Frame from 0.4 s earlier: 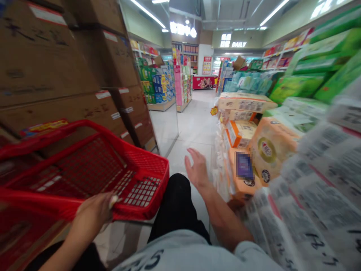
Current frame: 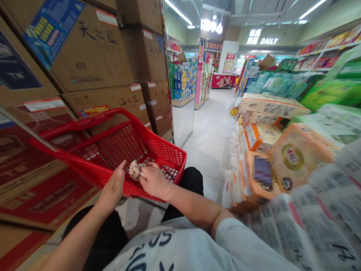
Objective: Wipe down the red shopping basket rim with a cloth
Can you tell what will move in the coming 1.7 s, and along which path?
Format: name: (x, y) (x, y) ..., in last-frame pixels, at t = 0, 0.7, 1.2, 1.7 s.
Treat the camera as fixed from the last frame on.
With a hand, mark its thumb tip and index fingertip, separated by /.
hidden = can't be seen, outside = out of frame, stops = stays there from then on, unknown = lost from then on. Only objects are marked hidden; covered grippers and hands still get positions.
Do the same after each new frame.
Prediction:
red shopping basket cart: (118, 153) (113, 156) (128, 160) (129, 160)
small whitish cloth: (134, 170) (121, 177) (126, 183) (148, 180)
right hand: (137, 179)/(134, 175) (128, 187)/(126, 180) (136, 190)/(127, 185) (148, 185)/(147, 179)

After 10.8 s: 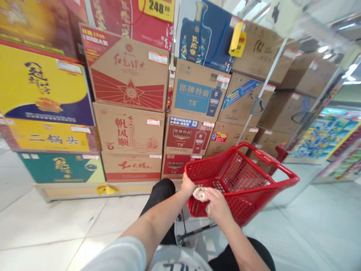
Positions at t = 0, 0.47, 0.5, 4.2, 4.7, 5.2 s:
red shopping basket cart: (237, 184) (235, 178) (235, 179) (225, 182) (224, 181) (232, 179)
small whitish cloth: (200, 194) (219, 187) (221, 185) (218, 193) (197, 189) (216, 195)
left hand: (194, 176)/(190, 172) (215, 191)/(215, 175) (216, 192)/(215, 176) unknown
right hand: (213, 202)/(203, 190) (226, 195)/(217, 185) (228, 194)/(219, 184) (212, 188)/(217, 189) (199, 197)/(196, 184) (214, 192)/(214, 187)

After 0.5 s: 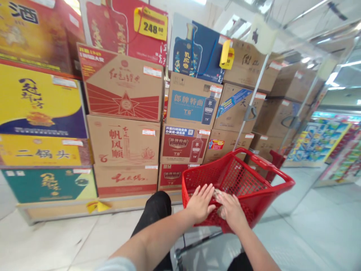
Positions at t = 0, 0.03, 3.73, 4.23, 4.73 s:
red shopping basket cart: (234, 188) (235, 189) (224, 193) (223, 191) (232, 189)
small whitish cloth: (218, 198) (220, 196) (217, 206) (195, 203) (215, 208)
right hand: (226, 207)/(216, 196) (228, 206)/(218, 195) (211, 200)/(217, 201) (197, 211)/(193, 197) (213, 204)/(213, 199)

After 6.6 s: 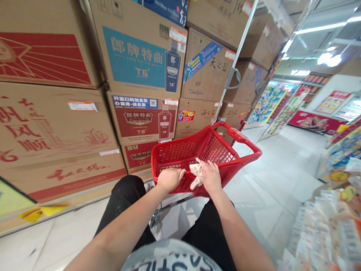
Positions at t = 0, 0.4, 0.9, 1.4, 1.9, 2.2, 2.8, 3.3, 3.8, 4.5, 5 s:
red shopping basket cart: (203, 158) (202, 159) (202, 160) (202, 161) (201, 161) (201, 160) (200, 160) (200, 160) (200, 163) (205, 167) (205, 168)
small whitish cloth: (196, 174) (192, 177) (191, 178) (201, 159) (206, 156) (205, 168) (191, 168) (188, 170) (200, 169) (187, 166) (195, 166)
right hand: (199, 175)/(195, 163) (197, 175)/(193, 164) (197, 172)/(190, 164) (207, 162)/(202, 153) (214, 160)/(208, 150) (199, 175)/(190, 166) (200, 175)/(193, 165) (198, 172)/(190, 166) (205, 169)/(202, 170) (195, 172)/(190, 165) (200, 172)/(193, 167)

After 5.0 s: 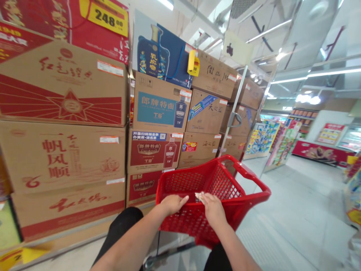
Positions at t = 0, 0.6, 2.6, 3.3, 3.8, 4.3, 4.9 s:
red shopping basket cart: (209, 199) (208, 197) (208, 196) (218, 195) (221, 195) (226, 201) (221, 196)
small whitish cloth: (200, 197) (193, 196) (201, 200) (219, 200) (218, 205) (222, 205) (217, 201)
left hand: (189, 197)/(182, 206) (188, 196)/(179, 205) (187, 200)/(181, 207) (200, 203)/(198, 204) (203, 203)/(198, 208) (205, 208)/(200, 212) (203, 205)/(198, 209)
right hand: (204, 204)/(197, 198) (202, 204)/(194, 195) (208, 206)/(203, 197) (223, 204)/(219, 200) (223, 204)/(221, 201) (229, 213)/(223, 205) (223, 206)/(219, 204)

